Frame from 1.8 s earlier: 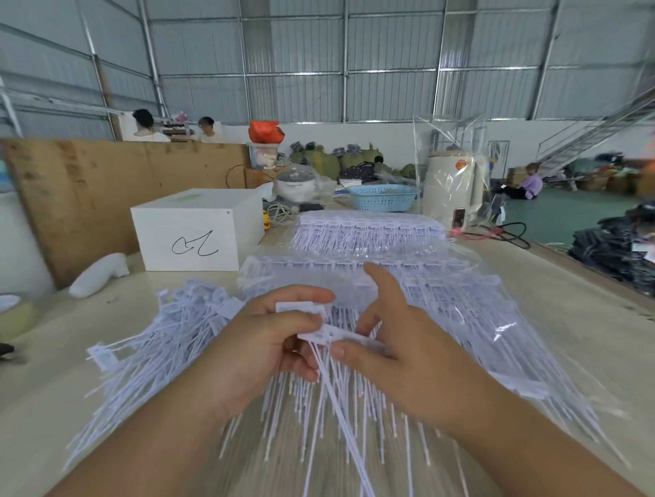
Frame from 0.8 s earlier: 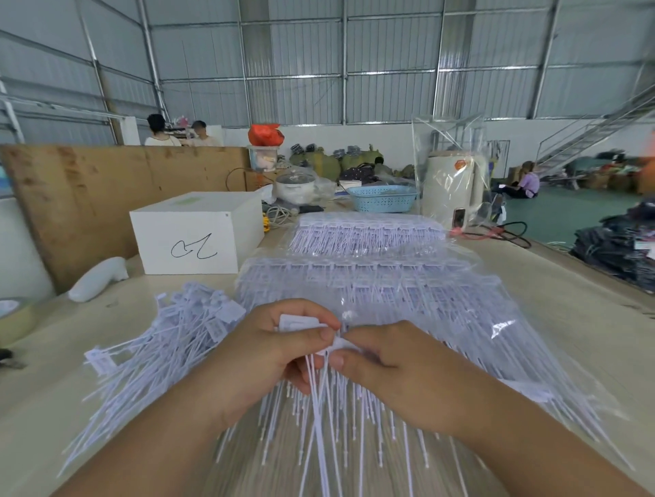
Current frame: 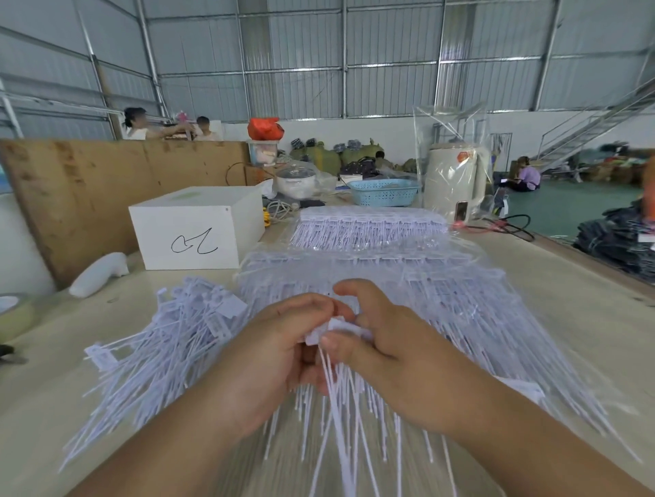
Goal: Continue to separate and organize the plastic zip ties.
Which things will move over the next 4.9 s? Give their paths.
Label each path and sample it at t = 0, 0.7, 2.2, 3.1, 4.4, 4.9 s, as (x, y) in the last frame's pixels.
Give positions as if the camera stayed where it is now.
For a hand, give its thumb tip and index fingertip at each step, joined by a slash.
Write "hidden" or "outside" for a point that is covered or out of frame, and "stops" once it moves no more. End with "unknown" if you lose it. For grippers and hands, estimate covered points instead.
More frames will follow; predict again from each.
left hand: (351, 322)/(358, 323) (350, 345)/(346, 329) (356, 341)/(355, 334) (339, 302)/(347, 310) (352, 324)/(357, 324) (323, 294)/(334, 298)
right hand: (321, 338)/(323, 289) (330, 361)/(372, 371) (322, 358)/(340, 370) (335, 317)/(361, 340) (318, 342)/(329, 279) (338, 320)/(356, 332)

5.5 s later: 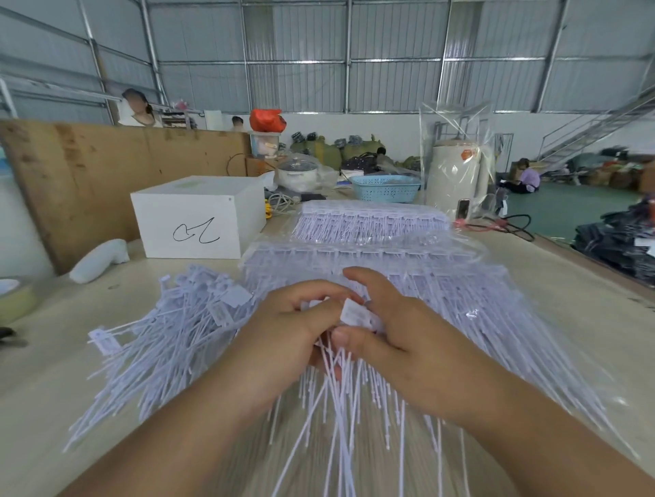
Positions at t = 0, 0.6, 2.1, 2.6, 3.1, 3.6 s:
bunch of white zip ties: (334, 338) (331, 324) (321, 315) (331, 329) (325, 324) (327, 311)
left hand: (347, 308)/(370, 304) (341, 300)/(349, 292) (332, 285)/(341, 272) (346, 290)/(357, 280) (353, 309)/(351, 277) (342, 286)/(341, 264)
right hand: (332, 329)/(333, 264) (347, 316)/(370, 337) (334, 309)/(350, 324) (329, 327)/(331, 276) (333, 326)/(337, 303) (338, 296)/(352, 330)

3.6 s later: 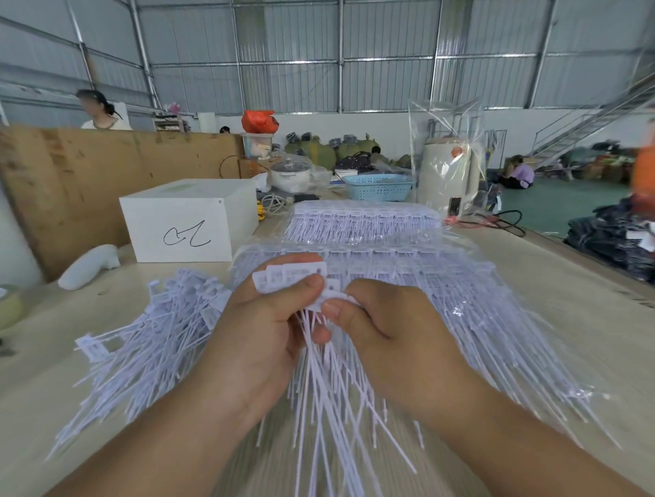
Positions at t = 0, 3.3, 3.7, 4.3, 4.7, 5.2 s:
bunch of white zip ties: (310, 313) (372, 307) (301, 256) (200, 281) hidden hidden
right hand: (321, 297)/(337, 331) (362, 275)/(369, 269) (338, 294)/(328, 295) (309, 357)/(310, 343) (316, 358)/(325, 367) (323, 354)/(324, 315)

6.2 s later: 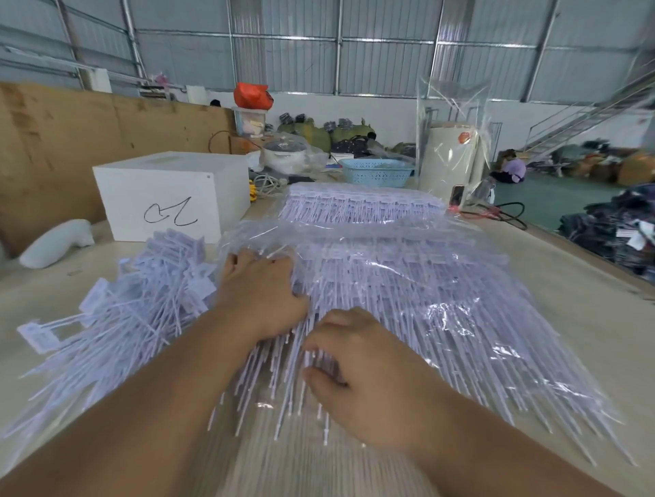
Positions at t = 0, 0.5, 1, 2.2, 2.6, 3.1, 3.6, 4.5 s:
bunch of white zip ties: hidden (332, 278) (337, 298) (336, 325) (337, 290) (328, 355) (323, 343) (332, 342)
left hand: (301, 293)/(287, 282) (326, 271)/(325, 272) (325, 303)/(333, 291) (329, 300)/(326, 334) (255, 265)/(277, 289) (347, 321)/(330, 345) (309, 300)/(340, 318) (321, 320)/(350, 322)
right hand: (302, 362)/(305, 353) (323, 325)/(325, 277) (354, 285)/(361, 290) (340, 315)/(372, 339) (345, 277)/(375, 320) (319, 343)/(341, 367) (330, 334)/(372, 359) (319, 324)/(317, 251)

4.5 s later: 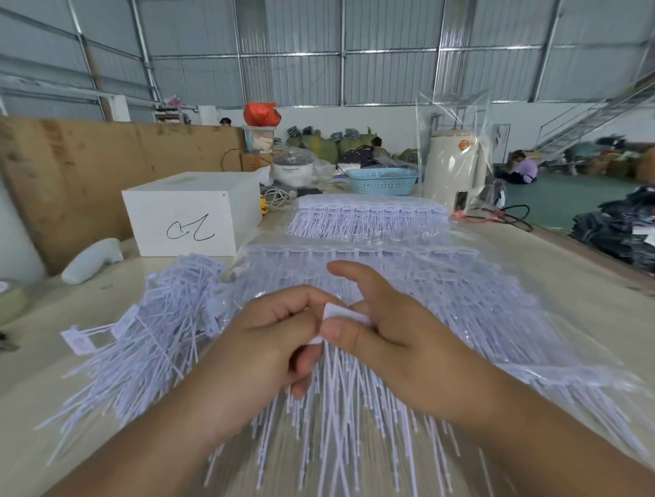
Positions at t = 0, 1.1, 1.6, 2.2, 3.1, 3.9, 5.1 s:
bunch of white zip ties: (336, 338) (326, 319) (347, 303) (356, 333) (338, 343) (316, 316) (331, 358)
left hand: (325, 319)/(351, 321) (310, 275)/(334, 288) (339, 255)/(358, 273) (366, 308)/(368, 324) (352, 321)/(362, 321) (331, 287)/(333, 295) (345, 332)/(345, 350)
right hand: (324, 322)/(321, 260) (333, 310)/(366, 330) (339, 306)/(350, 292) (329, 324)/(342, 318) (344, 349)/(381, 360) (319, 316)/(351, 328) (334, 366)/(360, 371)

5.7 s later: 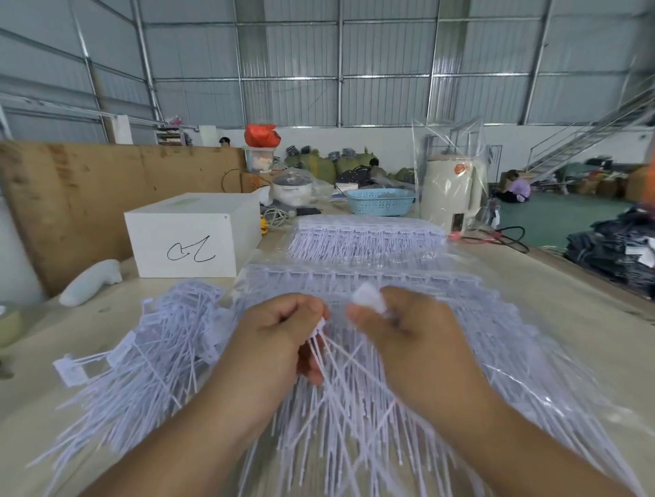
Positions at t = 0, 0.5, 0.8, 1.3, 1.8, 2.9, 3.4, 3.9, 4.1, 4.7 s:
bunch of white zip ties: (327, 336) (328, 375) (330, 364) (328, 334) (338, 361) (325, 366) (333, 333) (347, 353) (341, 361) (328, 338)
left hand: (318, 300)/(331, 324) (357, 333)/(358, 330) (348, 336)/(351, 329) (328, 296)/(342, 311) (336, 319)/(348, 337) (345, 343)/(348, 337) (344, 310)/(352, 303) (370, 325)/(370, 322) (369, 342)/(368, 334) (337, 308)/(341, 294)
right hand: (349, 302)/(373, 337) (318, 386)/(322, 332) (327, 377)/(338, 365) (330, 325)/(380, 350) (325, 363)/(333, 318) (332, 368)/(377, 386) (341, 318)/(373, 350) (328, 352)/(331, 309) (322, 364)/(323, 302) (334, 329)/(377, 353)

